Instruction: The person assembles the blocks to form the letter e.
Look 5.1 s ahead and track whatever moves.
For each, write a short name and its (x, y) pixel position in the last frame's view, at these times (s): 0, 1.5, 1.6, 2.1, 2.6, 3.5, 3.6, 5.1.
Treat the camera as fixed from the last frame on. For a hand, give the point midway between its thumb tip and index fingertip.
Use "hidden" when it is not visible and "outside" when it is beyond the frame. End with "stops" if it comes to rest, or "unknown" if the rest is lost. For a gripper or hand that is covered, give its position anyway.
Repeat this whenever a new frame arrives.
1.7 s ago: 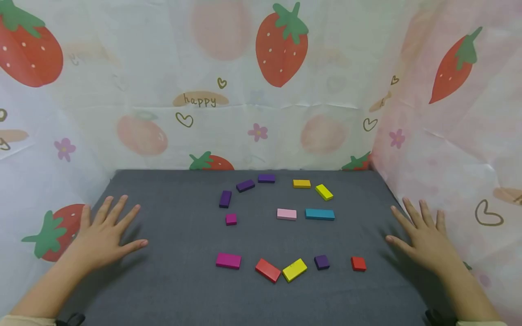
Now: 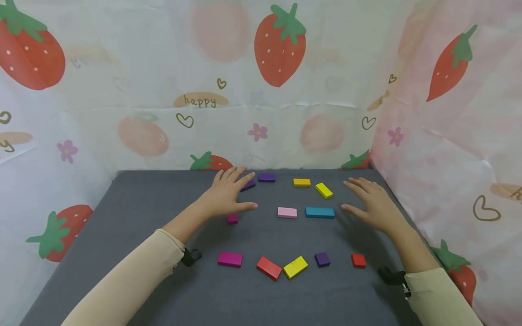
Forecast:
long blue block: (320, 213) (320, 213) (320, 213) (313, 211) (313, 212) (314, 212) (314, 212) (300, 213)
left hand: (253, 187) (284, 205) (284, 205) (286, 207) (287, 209) (282, 209) stops
right hand: (335, 195) (307, 205) (307, 205) (307, 207) (307, 207) (308, 207) (308, 208) (294, 208)

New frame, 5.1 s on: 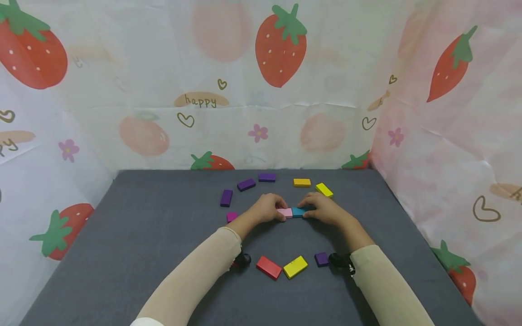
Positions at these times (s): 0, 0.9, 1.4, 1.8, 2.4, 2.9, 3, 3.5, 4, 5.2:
lemon yellow block: (325, 190) (325, 190) (325, 190) (325, 190) (324, 190) (322, 189) (322, 189) (321, 189) (315, 188) (311, 197)
right hand: (294, 208) (297, 205) (308, 199) (315, 193) (318, 183) (315, 185) (315, 186) (314, 185) (309, 185) (304, 193)

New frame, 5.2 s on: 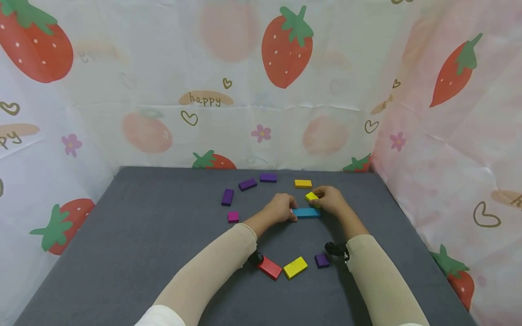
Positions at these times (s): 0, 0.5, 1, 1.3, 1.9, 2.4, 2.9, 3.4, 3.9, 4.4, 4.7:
golden yellow block: (303, 184) (303, 184) (303, 184) (303, 184) (303, 184) (303, 184) (302, 184) (300, 183) (298, 182) (292, 185) (292, 189)
right hand: (305, 194) (306, 194) (306, 195) (306, 195) (304, 184) (300, 179) (298, 180) (297, 182) (295, 180) (290, 183) (290, 187)

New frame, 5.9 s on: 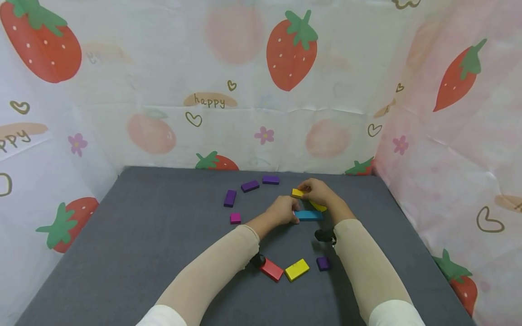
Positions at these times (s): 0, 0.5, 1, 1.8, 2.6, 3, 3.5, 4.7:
left hand: (294, 212) (294, 213) (294, 212) (294, 212) (294, 212) (295, 211) (284, 189) (265, 178)
right hand: (294, 191) (294, 191) (296, 188) (304, 201) stops

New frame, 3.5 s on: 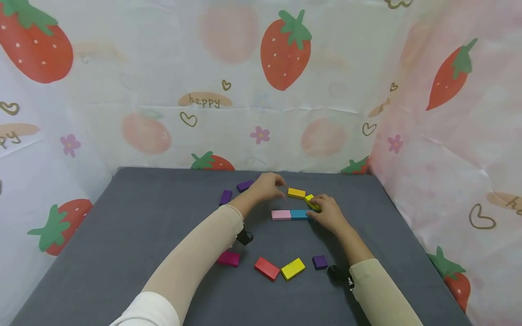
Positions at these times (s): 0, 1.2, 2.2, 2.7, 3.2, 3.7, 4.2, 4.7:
purple rectangular block: hidden (267, 179) (270, 179) (274, 180) (280, 190) stops
left hand: (280, 188) (261, 178) (263, 177) (265, 179) (271, 188) stops

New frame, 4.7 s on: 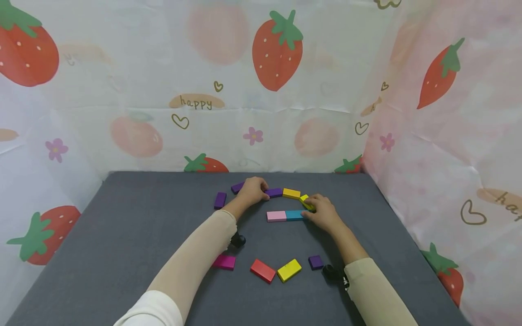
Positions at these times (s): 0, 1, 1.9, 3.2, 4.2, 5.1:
dark purple rectangular block: (237, 187) (237, 187) (242, 188) (242, 187) (244, 185) (251, 192)
left hand: (265, 191) (266, 190) (244, 178) (237, 187) (239, 185) (246, 192)

